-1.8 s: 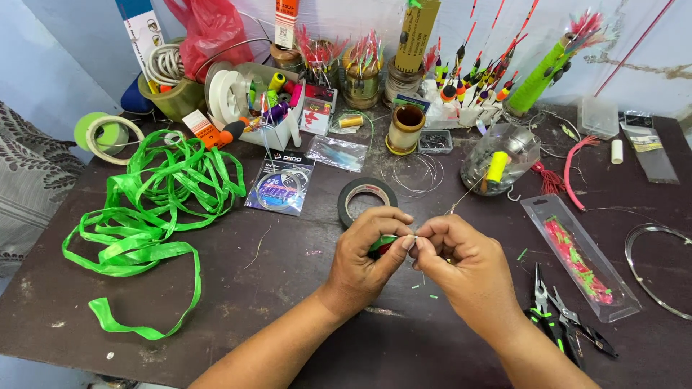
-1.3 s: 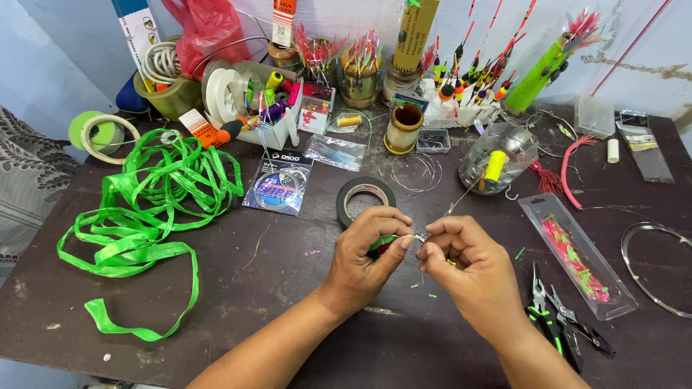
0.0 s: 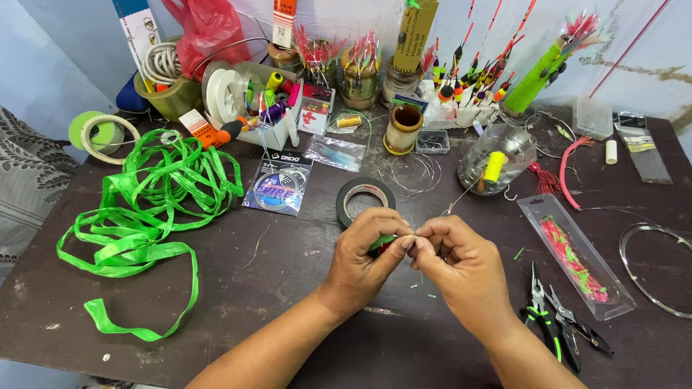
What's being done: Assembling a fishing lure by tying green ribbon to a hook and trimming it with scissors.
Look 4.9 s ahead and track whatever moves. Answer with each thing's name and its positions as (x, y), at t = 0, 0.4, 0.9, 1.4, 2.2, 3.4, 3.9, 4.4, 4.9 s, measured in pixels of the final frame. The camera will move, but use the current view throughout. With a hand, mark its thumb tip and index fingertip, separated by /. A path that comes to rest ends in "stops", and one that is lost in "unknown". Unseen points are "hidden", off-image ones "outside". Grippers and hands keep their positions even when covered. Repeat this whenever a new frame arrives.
thin yellow tying thread: (458, 199) (458, 198) (458, 198) (457, 198) (458, 199) (474, 230) (475, 221) (414, 226) (465, 213)
right hand: (416, 243)/(416, 244) (414, 246)/(415, 237) (413, 246)/(413, 240) (415, 242)/(414, 244) (417, 244)/(419, 233) (412, 259)/(414, 245) (408, 274)/(407, 268) (422, 217)/(425, 225) (421, 248)/(431, 260)

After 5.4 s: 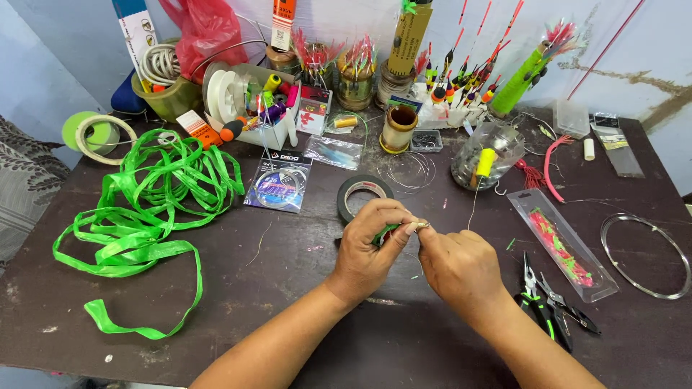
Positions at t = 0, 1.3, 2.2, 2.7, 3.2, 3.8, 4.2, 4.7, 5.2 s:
thin yellow tying thread: (474, 209) (478, 217) (477, 218) (479, 219) (480, 219) (480, 219) (479, 219) (471, 206) (464, 196)
right hand: (426, 241)/(418, 231) (412, 257)/(415, 249) (417, 258)/(416, 250) (424, 263)/(413, 263) (430, 264)/(414, 264) (425, 269)/(418, 265) (425, 268)/(417, 264) (422, 202)/(412, 202) (418, 226)/(418, 229)

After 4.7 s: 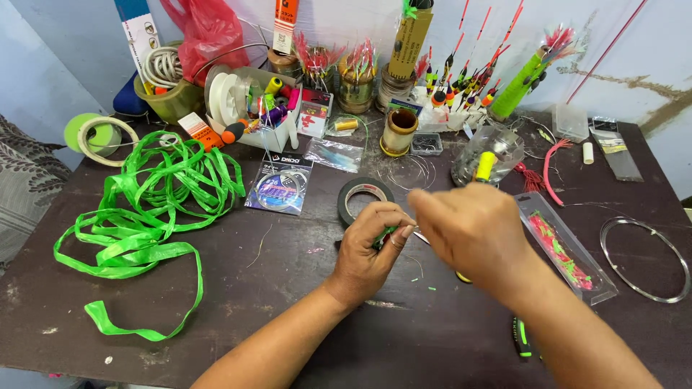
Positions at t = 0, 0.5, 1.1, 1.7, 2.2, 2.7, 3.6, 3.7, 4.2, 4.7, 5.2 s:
thin yellow tying thread: (471, 208) (465, 198) (473, 220) (475, 210) (477, 204) (478, 216) (473, 195) (475, 204) (482, 212) (419, 216) (473, 211)
right hand: (423, 204)/(413, 204) (418, 228)/(419, 231) (417, 266)/(421, 275) (417, 200)/(424, 207) (430, 231)/(419, 227) (420, 258)/(417, 258) (428, 222)/(418, 216) (428, 234)/(427, 229) (424, 251)/(422, 249) (426, 210)/(418, 207) (421, 244)/(422, 249)

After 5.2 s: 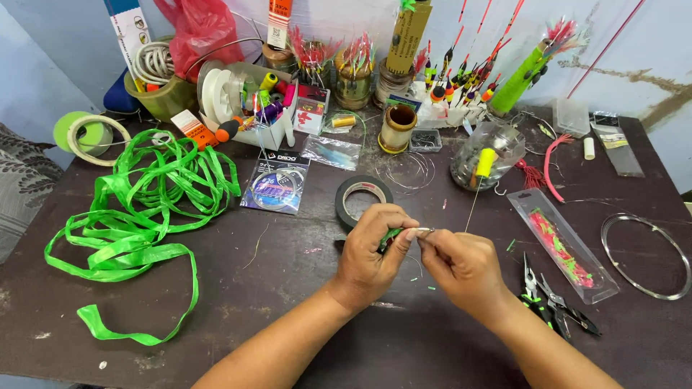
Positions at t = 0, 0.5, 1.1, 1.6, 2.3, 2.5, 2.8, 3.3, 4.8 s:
hook lure with green and red ribbon: (396, 232) (400, 231) (404, 232) (407, 233) (411, 233) (412, 233) (410, 235) stops
thin yellow tying thread: (472, 210) (480, 216) (486, 195) (429, 222) (481, 214) (483, 216) (490, 211) (485, 197) (476, 216)
left hand: (412, 227)/(416, 222) (418, 230)/(418, 225) (423, 229)/(425, 226) (425, 230)/(429, 229) (425, 229)/(431, 224) (426, 230)/(434, 225) (425, 232)/(432, 228) (424, 230)/(429, 227) (427, 245)/(420, 219)
right hand: (420, 244)/(421, 248) (426, 256)/(424, 251) (442, 218)/(433, 213) (435, 215)/(423, 215) (436, 250)/(430, 253) (436, 254)/(432, 255) (445, 244)/(446, 252) (438, 219)/(428, 217) (429, 257)/(423, 254)

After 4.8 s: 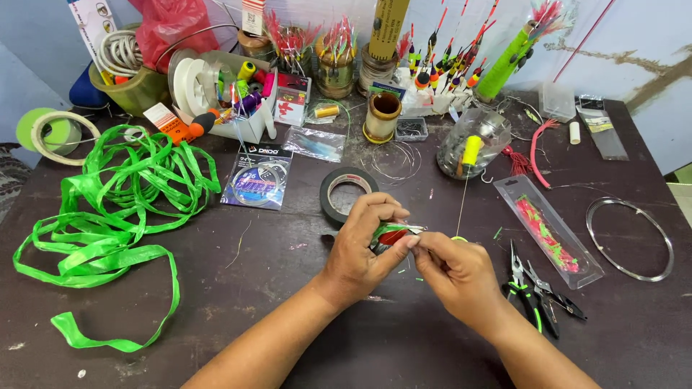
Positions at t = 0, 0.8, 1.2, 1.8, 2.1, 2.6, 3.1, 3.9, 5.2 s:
thin yellow tying thread: (462, 207) (471, 204) (468, 190) (413, 218) (463, 194) (463, 208) (463, 198) (414, 217) (472, 207)
left hand: (412, 239)/(404, 213) (399, 237)/(410, 223) (399, 233)/(411, 219) (404, 233)/(410, 223) (402, 228)/(412, 221) (405, 231)/(411, 220) (402, 229)/(412, 224) (403, 228)/(409, 222) (410, 230)/(417, 219)
right hand: (415, 251)/(408, 248) (426, 243)/(424, 243) (420, 217)/(413, 212) (414, 216)/(404, 215) (418, 232)/(412, 233) (416, 253)/(417, 258) (424, 227)/(419, 229) (420, 208)/(410, 210) (427, 258)/(423, 260)

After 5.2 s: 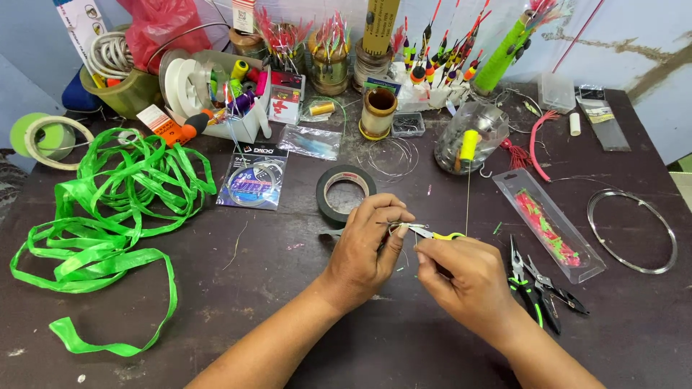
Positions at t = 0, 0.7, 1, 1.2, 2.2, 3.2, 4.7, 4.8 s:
hook lure with green and red ribbon: (396, 226) (395, 225) (394, 226) (392, 226) (374, 221) (370, 223) stops
thin yellow tying thread: (468, 203) (463, 186) (462, 182) (413, 212) (450, 179) (451, 202) (389, 213) (388, 211)
left hand: (405, 228)/(411, 216) (402, 228)/(411, 221) (403, 227)/(409, 222) (401, 226)/(408, 223) (388, 232)/(380, 209) (381, 227)/(372, 208) stops
right hand: (422, 255)/(419, 258) (422, 218)/(418, 221) (420, 209)/(410, 207) (420, 203)/(410, 203) (399, 201)/(389, 209) (394, 253)/(393, 260) (395, 198)/(408, 214) (394, 190)/(403, 201)

